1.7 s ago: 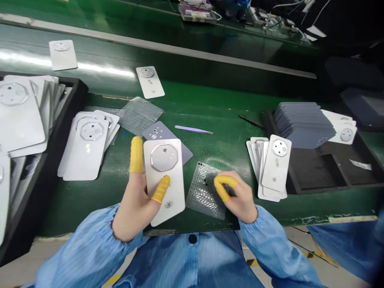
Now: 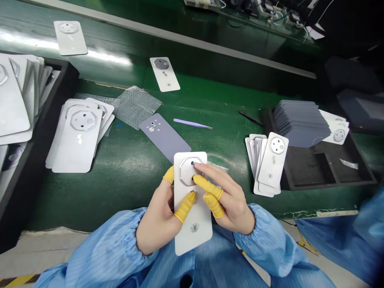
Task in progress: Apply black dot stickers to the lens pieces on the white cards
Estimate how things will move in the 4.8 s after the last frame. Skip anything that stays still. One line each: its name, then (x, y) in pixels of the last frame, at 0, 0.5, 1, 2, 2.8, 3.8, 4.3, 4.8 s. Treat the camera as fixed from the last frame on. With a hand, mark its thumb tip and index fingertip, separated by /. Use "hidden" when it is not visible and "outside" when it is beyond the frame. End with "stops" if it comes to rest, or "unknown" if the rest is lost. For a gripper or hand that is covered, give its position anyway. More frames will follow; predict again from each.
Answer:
white card with round lens piece: (192, 203) (192, 202) (187, 197) hidden (197, 200) (176, 204) (187, 218) (186, 211)
clear sheet of black dot stickers: (217, 170) (217, 170) (213, 175) (207, 184) (202, 178) (205, 181) (206, 170) (206, 170)
left hand: (200, 199)/(191, 166) (197, 194)/(189, 163) (197, 190)/(191, 174) unknown
right hand: (207, 200)/(194, 181) (217, 189)/(199, 179) (204, 182)/(208, 163) (214, 179)/(214, 168) (202, 184)/(194, 177) (214, 178)/(209, 175) (201, 208)/(188, 196) (197, 213)/(188, 197)

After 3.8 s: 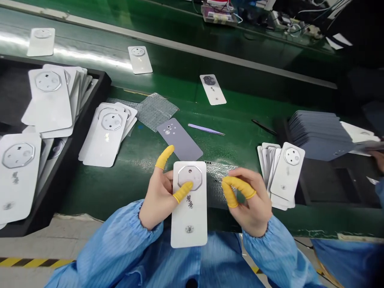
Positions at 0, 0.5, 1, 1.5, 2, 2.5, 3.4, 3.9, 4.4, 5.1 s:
white card with round lens piece: (190, 203) (203, 220) (201, 213) (204, 217) (200, 209) (206, 192) (295, 170) stops
white card with round lens piece: (213, 90) (213, 90) (213, 90) (213, 90) (213, 90) (213, 90) (213, 90) (243, 81) (221, 130) (202, 175)
clear sheet of black dot stickers: (218, 184) (219, 174) (219, 174) (219, 174) (219, 174) (219, 174) (219, 174) (225, 181) (240, 196) (209, 190)
left hand: (197, 183)/(171, 150) (209, 204)/(209, 178) (210, 207)/(213, 178) (207, 205)/(206, 170) (203, 187)/(203, 167) (208, 189)/(207, 167) (225, 92)/(219, 81) (223, 82)/(218, 78) unknown
right hand: (226, 182)/(223, 179) (213, 210)/(201, 197) (209, 214)/(201, 198) (203, 215)/(197, 190) (219, 192)/(227, 163) (222, 182)/(227, 164) (272, 192)/(289, 175) (227, 179)/(224, 171) (237, 184)/(232, 176) (214, 192)/(204, 190)

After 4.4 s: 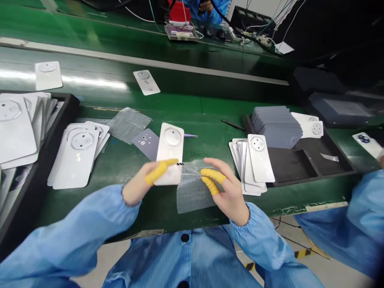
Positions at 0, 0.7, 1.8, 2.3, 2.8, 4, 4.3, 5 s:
white card with round lens piece: (185, 123) (178, 178) (183, 191) (183, 191) (181, 191) (182, 190) stops
clear sheet of black dot stickers: (196, 186) (181, 188) (196, 183) (196, 183) (196, 183) hidden hidden hidden
right hand: (206, 179)/(198, 172) (189, 190)/(180, 191) (190, 193)/(183, 181) (187, 196)/(179, 180) (184, 199)/(177, 178) (190, 197)/(179, 175) (191, 197)/(179, 175) (192, 195)/(178, 176)

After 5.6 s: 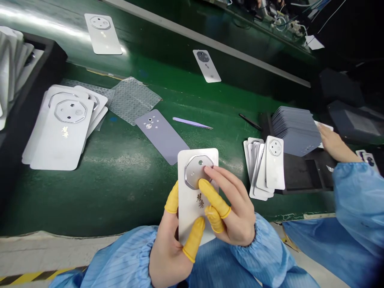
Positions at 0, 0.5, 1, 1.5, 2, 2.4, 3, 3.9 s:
white card with round lens piece: (199, 196) (188, 194) (185, 200) (183, 205) (177, 205) (175, 207) (183, 211) (183, 208)
clear sheet of black dot stickers: hidden hidden (203, 188) (211, 187) (210, 190) (210, 193) (212, 190) (216, 185)
left hand: (207, 228)/(185, 180) (194, 202)/(186, 176) unknown
right hand: (211, 210)/(199, 187) (203, 189)/(213, 161) (213, 181)/(212, 178) (210, 189)/(206, 184) (196, 188)/(190, 181) (194, 185)/(188, 180) (200, 196)/(188, 191) (191, 215)/(181, 198)

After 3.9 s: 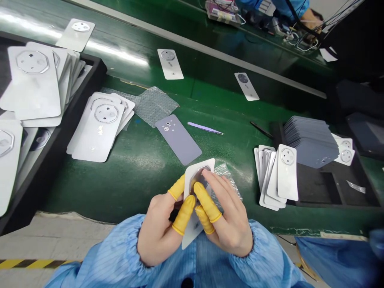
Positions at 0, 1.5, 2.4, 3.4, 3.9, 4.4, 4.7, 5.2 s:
white card with round lens piece: (197, 203) (203, 226) (199, 224) (278, 177) (283, 175) stops
white card with round lens piece: (247, 86) (247, 86) (247, 86) (247, 86) (286, 78) (298, 59) (212, 173) (217, 180)
clear sheet of black dot stickers: (224, 182) (224, 182) (224, 182) (224, 182) (223, 180) (228, 179) (242, 187) (235, 183)
left hand: (187, 209)/(203, 194) (193, 217)/(200, 203) (212, 249)/(204, 213) (258, 99)/(254, 92) (270, 87)/(267, 79) (261, 66)/(253, 67) (222, 164)/(214, 162) (217, 174)/(222, 172)
right hand: (204, 210)/(196, 193) (210, 225)/(196, 202) (207, 242)/(230, 203) (298, 173)/(304, 161) (215, 179)/(226, 159) (236, 172)/(233, 164) (247, 168)/(244, 161) (231, 174)/(223, 166)

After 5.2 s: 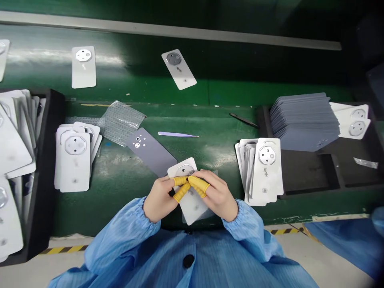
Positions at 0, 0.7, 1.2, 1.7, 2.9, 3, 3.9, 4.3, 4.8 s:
white card with round lens piece: (189, 191) (188, 192) (154, 176) (188, 188) (187, 184) (185, 185) (179, 198) (183, 200) (181, 198)
clear sheet of black dot stickers: (203, 194) (193, 199) (196, 198) hidden hidden hidden (199, 197) stops
left hand: (187, 186)/(193, 182) (187, 185)/(193, 186) (139, 179)/(133, 152) (174, 186)/(161, 153) (174, 179)/(167, 158) (178, 177)/(170, 159) (189, 186)/(194, 182) (185, 187)/(194, 182) (185, 185)/(191, 178)
right hand: (197, 187)/(187, 181) (194, 183)/(190, 179) (210, 177)/(208, 170) (194, 194)/(182, 187) (200, 186)/(201, 164) (197, 186)/(196, 168) (199, 182)/(193, 177) (196, 183)/(189, 179) (201, 173)/(200, 173)

